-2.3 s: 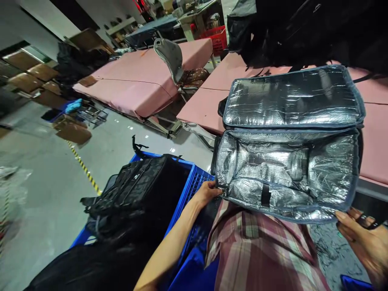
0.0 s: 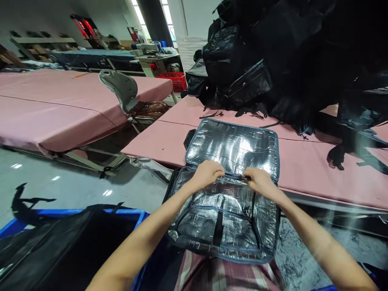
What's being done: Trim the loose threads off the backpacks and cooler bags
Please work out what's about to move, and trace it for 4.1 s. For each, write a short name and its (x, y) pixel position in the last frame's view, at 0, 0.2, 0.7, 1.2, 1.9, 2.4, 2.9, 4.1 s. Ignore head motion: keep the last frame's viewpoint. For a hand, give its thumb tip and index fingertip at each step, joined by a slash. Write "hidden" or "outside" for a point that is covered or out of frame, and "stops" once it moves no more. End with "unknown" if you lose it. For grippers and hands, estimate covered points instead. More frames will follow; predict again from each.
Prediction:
left hand: (222, 172)/(223, 176) (222, 170)/(220, 175) (222, 170)/(220, 174) (222, 172)/(219, 174) (220, 172)/(213, 173) (221, 173)/(220, 173) (230, 181)/(232, 183) (218, 175)/(220, 175)
right hand: (247, 179)/(243, 181) (241, 177)/(243, 178) (240, 170)/(236, 170) (241, 170)/(238, 172) (229, 171)/(233, 173) (245, 172)/(242, 172) (245, 176)/(240, 175) (232, 169)/(232, 168)

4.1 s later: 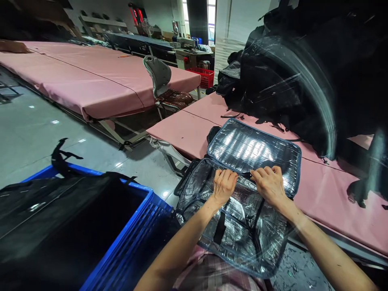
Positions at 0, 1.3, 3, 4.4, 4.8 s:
left hand: (236, 177)/(237, 177) (229, 174)/(231, 170) (225, 170)/(227, 174) (226, 171)/(229, 175) (230, 180)/(229, 180)
right hand: (253, 175)/(252, 174) (250, 177)/(245, 175) (241, 177)/(241, 173) (237, 176)/(236, 174) (246, 181)/(246, 178)

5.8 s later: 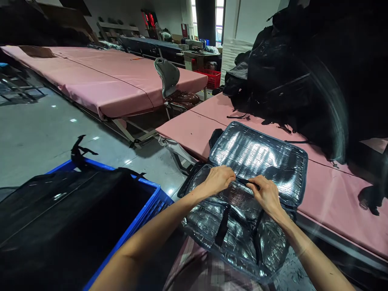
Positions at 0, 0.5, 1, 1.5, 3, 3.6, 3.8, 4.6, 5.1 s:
left hand: (234, 177)/(233, 179) (234, 177)/(232, 179) (233, 178)/(235, 176) (231, 178)/(233, 182) (212, 189)/(212, 191) (211, 196)/(211, 198) (213, 179)/(216, 174) (220, 167)/(219, 170) (211, 179)/(217, 176)
right hand: (248, 183)/(247, 182) (244, 183)/(243, 183) (244, 182)/(243, 182) (243, 184)/(242, 183) (230, 176)/(227, 175) (231, 177)/(230, 178) (234, 177)/(230, 175) (232, 175)/(230, 174) (235, 184)/(235, 181)

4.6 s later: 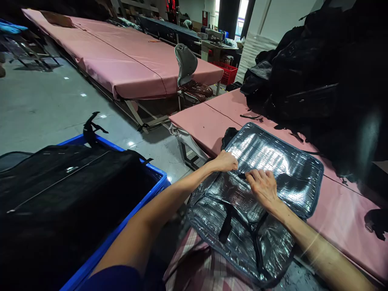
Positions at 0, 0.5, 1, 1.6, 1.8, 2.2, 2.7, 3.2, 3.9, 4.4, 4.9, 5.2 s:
black cooler bag with silver foil lining: (256, 197) (256, 198) (258, 199) (260, 198) (259, 198) (261, 199) (262, 200) (262, 201) (260, 202) (262, 202) (261, 200) (259, 199)
left hand: (237, 167)/(235, 171) (228, 179)/(234, 176) (238, 176)/(234, 178) (235, 172)/(233, 175) (244, 181)/(244, 182) (258, 191)/(260, 191) (260, 191)/(258, 193) (261, 189)/(259, 192) (260, 193)/(257, 195) (255, 188)/(255, 191) (251, 184)/(249, 193) (245, 177)/(246, 175)
right hand: (250, 177)/(248, 176) (252, 187)/(251, 184) (252, 188)/(251, 185) (267, 195)/(264, 190) (273, 203)/(271, 199) (274, 208)/(271, 203) (279, 207)/(276, 202) (277, 203)/(274, 202) (280, 207)/(277, 203) (277, 206)/(275, 204) (269, 198)/(267, 197) (272, 196)/(264, 187)

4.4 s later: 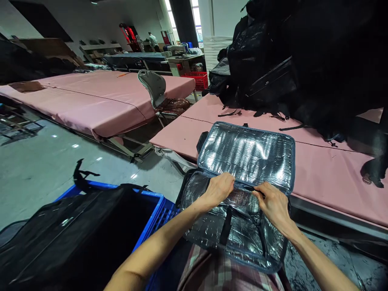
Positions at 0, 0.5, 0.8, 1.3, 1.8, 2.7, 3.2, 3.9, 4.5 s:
black cooler bag with silver foil lining: (240, 192) (237, 191) (238, 190) (254, 192) (274, 193) stops
left hand: (230, 181)/(232, 184) (222, 179)/(225, 188) (219, 174)/(221, 172) (241, 167)/(242, 166) (255, 169)/(255, 171) (266, 170)/(262, 174) (273, 173)/(271, 177) stops
right hand: (254, 190)/(254, 190) (244, 186)/(245, 185) (250, 183)/(241, 177) (264, 172)/(263, 175) (277, 174)/(280, 178) (304, 184)/(293, 182) (297, 178)/(294, 173) (300, 186)/(288, 182) (290, 176)/(287, 177)

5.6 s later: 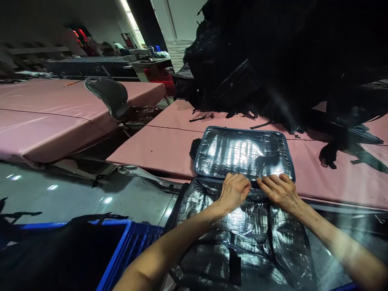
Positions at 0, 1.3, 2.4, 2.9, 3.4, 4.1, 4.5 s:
left hand: (249, 186)/(249, 188) (240, 186)/(236, 194) (245, 179)/(243, 183) (245, 180)/(244, 181) (240, 180)/(242, 182) stops
right hand: (264, 182)/(257, 182) (264, 184)/(263, 176) (262, 191)/(251, 185) (266, 186)/(267, 182) (261, 185)/(262, 186) (263, 187)/(263, 185) (250, 184)/(251, 186)

